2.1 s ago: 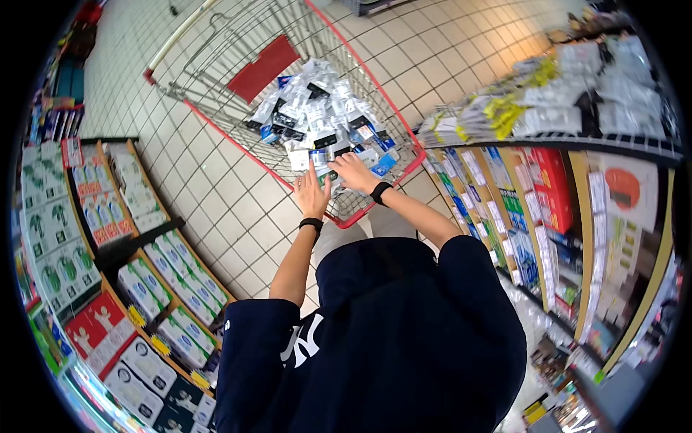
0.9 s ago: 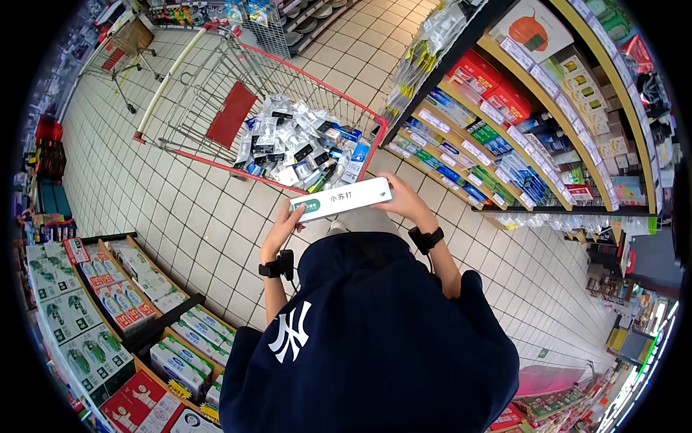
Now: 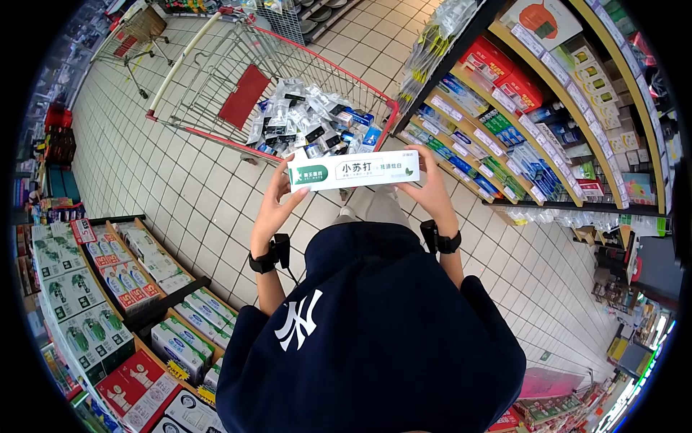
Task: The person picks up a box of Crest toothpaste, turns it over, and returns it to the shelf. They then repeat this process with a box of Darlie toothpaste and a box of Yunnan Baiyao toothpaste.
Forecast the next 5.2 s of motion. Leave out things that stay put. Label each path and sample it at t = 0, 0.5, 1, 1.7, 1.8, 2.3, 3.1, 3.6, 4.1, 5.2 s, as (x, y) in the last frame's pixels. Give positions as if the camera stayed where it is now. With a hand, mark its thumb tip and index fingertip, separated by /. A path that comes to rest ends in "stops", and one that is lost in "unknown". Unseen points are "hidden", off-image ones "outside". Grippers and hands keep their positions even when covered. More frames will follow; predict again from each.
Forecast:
white and green toothpaste box: (354, 170) (353, 170) (357, 180) (442, 198) (449, 204) (469, 231) (488, 259) (479, 254) (489, 222) (461, 155)
left hand: (308, 187)/(293, 154) (300, 188)/(278, 153) (307, 197)/(290, 169) (396, 198)/(385, 160) (404, 203)/(395, 166) (432, 231)/(421, 197) (458, 254)/(453, 228) (446, 246)/(440, 222) (460, 208)/(459, 187) (436, 130)/(429, 126)
right hand: (396, 180)/(409, 144) (400, 181)/(418, 141) (399, 191)/(415, 154) (471, 221)/(494, 192) (476, 228)/(499, 200) (490, 255)/(513, 230) (506, 277)/(525, 254) (505, 272)/(521, 248) (516, 242)/(528, 224) (495, 172)/(497, 163)

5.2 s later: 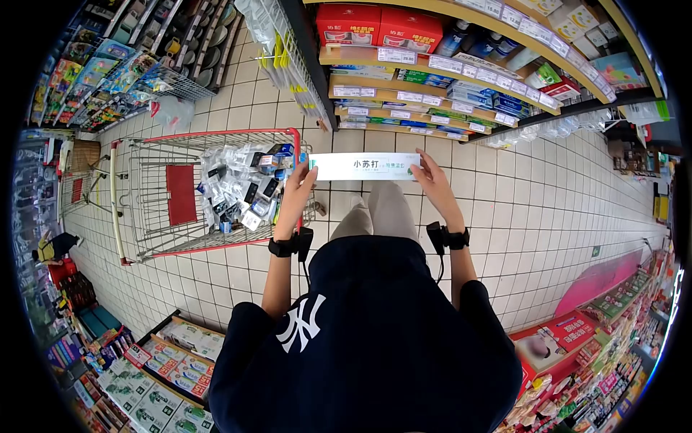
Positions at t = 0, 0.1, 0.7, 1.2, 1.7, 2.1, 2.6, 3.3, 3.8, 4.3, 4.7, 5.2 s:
white and green toothpaste box: (364, 167) (365, 157) (368, 117) (372, 97) (369, 86) (366, 81) stops
left hand: (315, 166)/(314, 158) (318, 158)/(317, 152) (327, 117)/(325, 114) (344, 93)/(336, 88) (350, 82)/(340, 78) (348, 80)/(337, 74) (348, 82)/(339, 70) (344, 85)/(334, 74) (342, 74)/(337, 69) (340, 71)/(339, 70) (343, 73)/(339, 69) (345, 87)/(338, 67)
right hand: (412, 163)/(415, 146) (413, 155)/(417, 138) (407, 117)/(408, 115) (405, 96)/(407, 100) (401, 80)/(403, 84) (393, 82)/(398, 81) (392, 82)/(390, 78) (387, 86)/(387, 79) (387, 82)/(389, 74) (389, 77)/(388, 70) (390, 77)/(388, 71) (391, 85)/(389, 74)

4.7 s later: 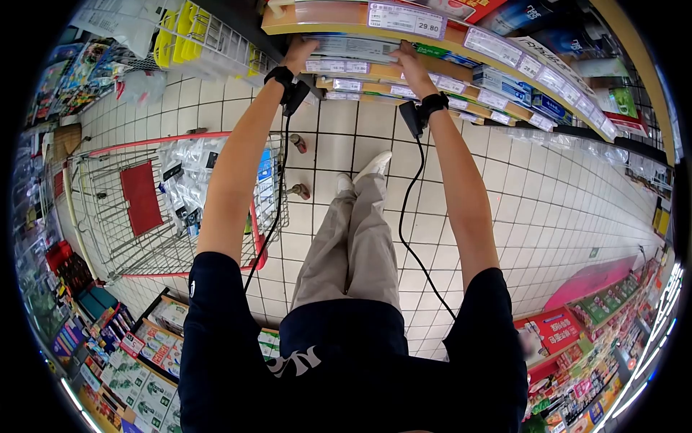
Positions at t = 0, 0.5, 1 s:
left hand: (319, 39)/(315, 33) (320, 61)/(310, 32) (291, 111)/(299, 91)
right hand: (392, 48)/(389, 37) (392, 62)/(391, 43) (420, 80)/(414, 71)

